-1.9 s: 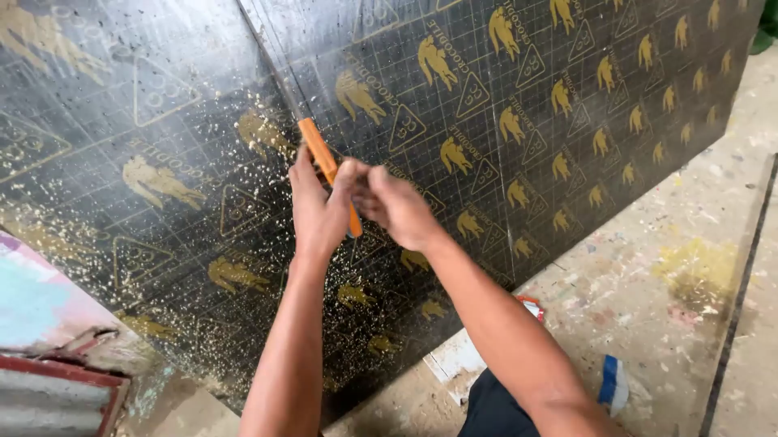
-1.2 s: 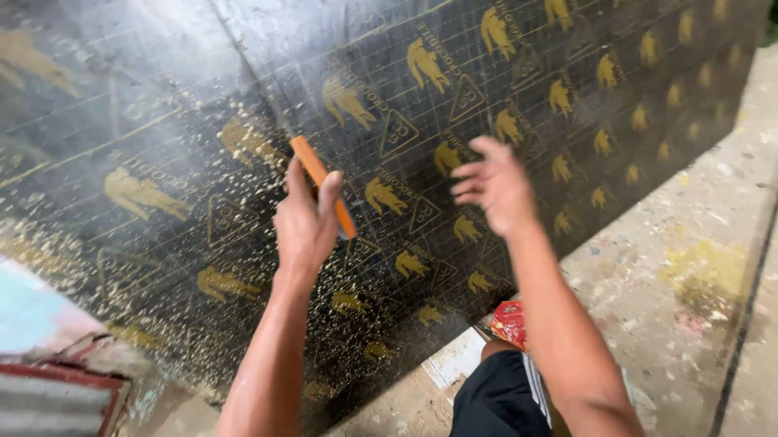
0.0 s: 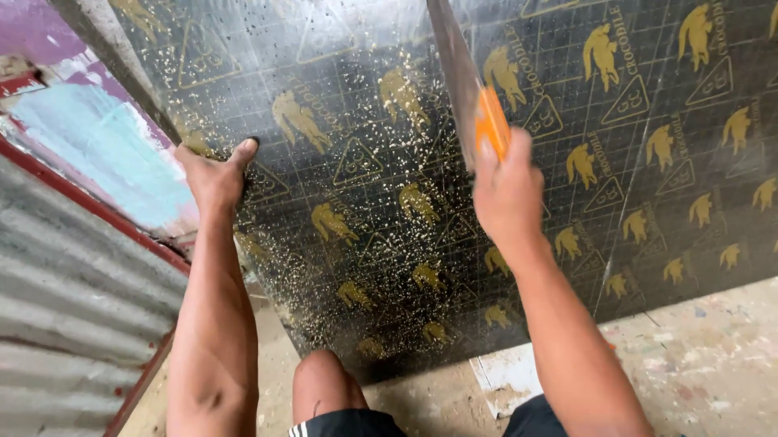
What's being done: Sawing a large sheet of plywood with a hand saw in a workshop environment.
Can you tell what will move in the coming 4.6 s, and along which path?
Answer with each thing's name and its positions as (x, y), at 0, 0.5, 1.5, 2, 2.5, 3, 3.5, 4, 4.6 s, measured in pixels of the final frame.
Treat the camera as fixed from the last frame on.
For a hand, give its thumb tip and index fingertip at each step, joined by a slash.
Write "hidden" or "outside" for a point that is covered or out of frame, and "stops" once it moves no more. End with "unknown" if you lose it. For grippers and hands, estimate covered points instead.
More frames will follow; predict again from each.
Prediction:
hand saw with orange handle: (472, 97) (467, 108) (466, 127) (474, 151) (474, 156) (471, 136) (469, 104) (456, 66) (461, 76)
right hand: (492, 151)/(495, 141) (486, 165)/(488, 161) (481, 190)/(490, 182) (499, 223)/(505, 214) (493, 230)/(504, 222) (491, 204)/(499, 193) (480, 166)/(490, 158) (463, 118)/(474, 113) (464, 132)/(476, 128)

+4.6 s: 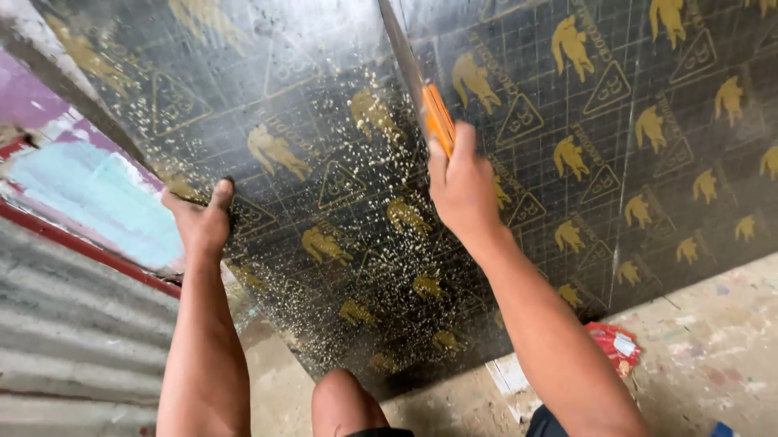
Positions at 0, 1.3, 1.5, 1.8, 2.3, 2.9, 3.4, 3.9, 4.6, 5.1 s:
hand saw with orange handle: (421, 90) (446, 159) (411, 68) (445, 158) (438, 138) (441, 148) (421, 97) (406, 63) (429, 113) (422, 91)
right hand: (432, 145)/(445, 138) (465, 236)/(481, 226) (421, 121)/(434, 108) (466, 238)/(480, 225) (453, 206)/(463, 198) (463, 219)/(475, 209) (436, 153)/(446, 140) (413, 117)/(430, 102) (444, 179)/(457, 166) (434, 149)/(445, 139)

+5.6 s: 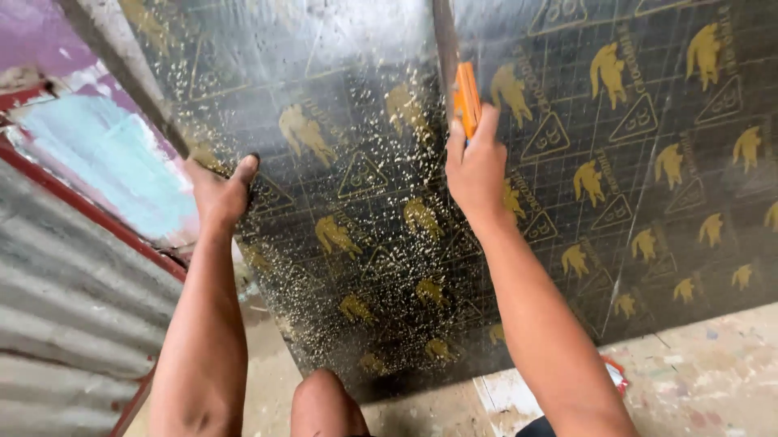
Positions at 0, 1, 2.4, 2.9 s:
hand saw with orange handle: (456, 73) (460, 114) (460, 118) (457, 84)
right hand: (455, 125)/(470, 114) (467, 173)/(478, 165) (468, 187)/(474, 176) (458, 137)/(472, 129)

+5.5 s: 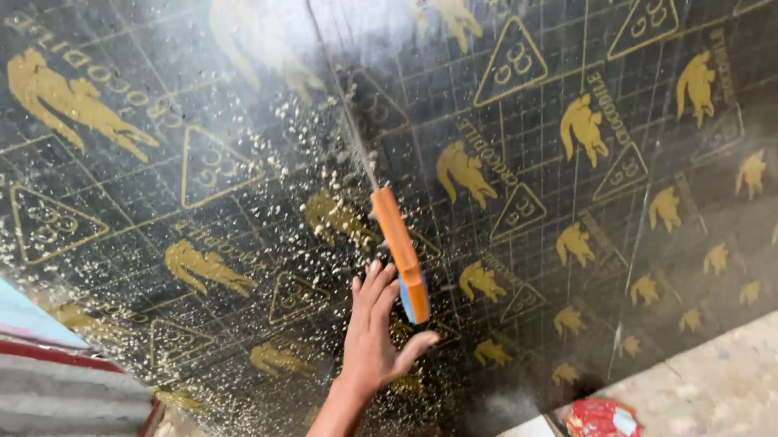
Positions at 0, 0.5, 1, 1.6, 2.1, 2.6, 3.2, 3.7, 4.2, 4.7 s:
hand saw with orange handle: (376, 185) (376, 185) (376, 185) (370, 183) (411, 272) (442, 315) (431, 307) (409, 254) (391, 205) (377, 188)
left hand: (437, 339)/(397, 280) (443, 356)/(405, 297) outside/(273, 420) (227, 429)/(190, 433) (214, 415)/(177, 419) (231, 416)/(176, 427) (230, 416)/(174, 427) stops

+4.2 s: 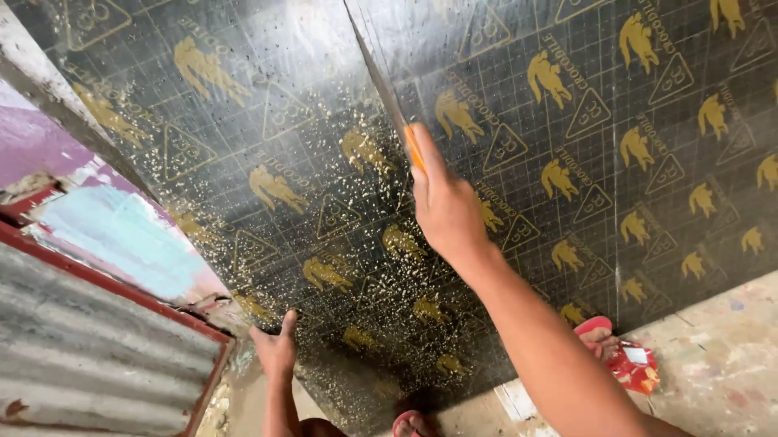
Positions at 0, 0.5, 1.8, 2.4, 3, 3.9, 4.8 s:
hand saw with orange handle: (399, 119) (390, 110) (412, 156) (422, 173) (428, 189) (391, 115) (432, 208)
right hand: (414, 182)/(425, 130) (407, 169)/(415, 123) (432, 218)/(436, 174) (441, 237)/(446, 192) (448, 248)/(454, 205) (407, 179)/(414, 135) (450, 271)/(457, 233)

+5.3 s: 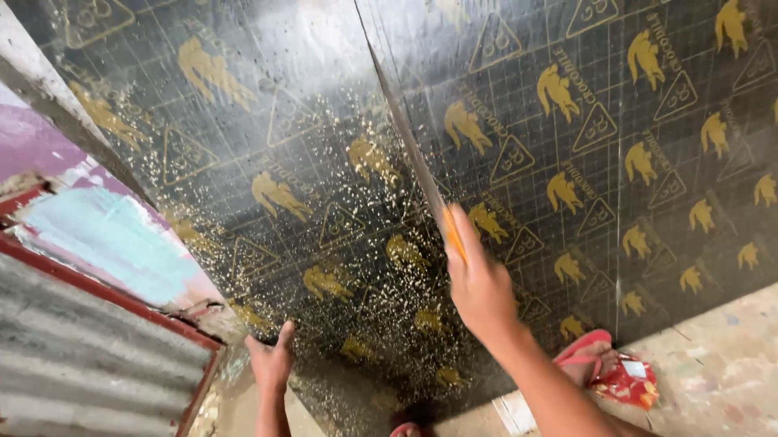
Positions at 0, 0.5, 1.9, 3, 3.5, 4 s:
hand saw with orange handle: (432, 189) (396, 114) (427, 176) (432, 206) (423, 178) (409, 144)
right hand: (448, 250)/(457, 209) (413, 163)/(422, 117) (438, 214)/(443, 224) (450, 259)/(456, 263) (440, 228)/(448, 231) (418, 184)/(428, 189)

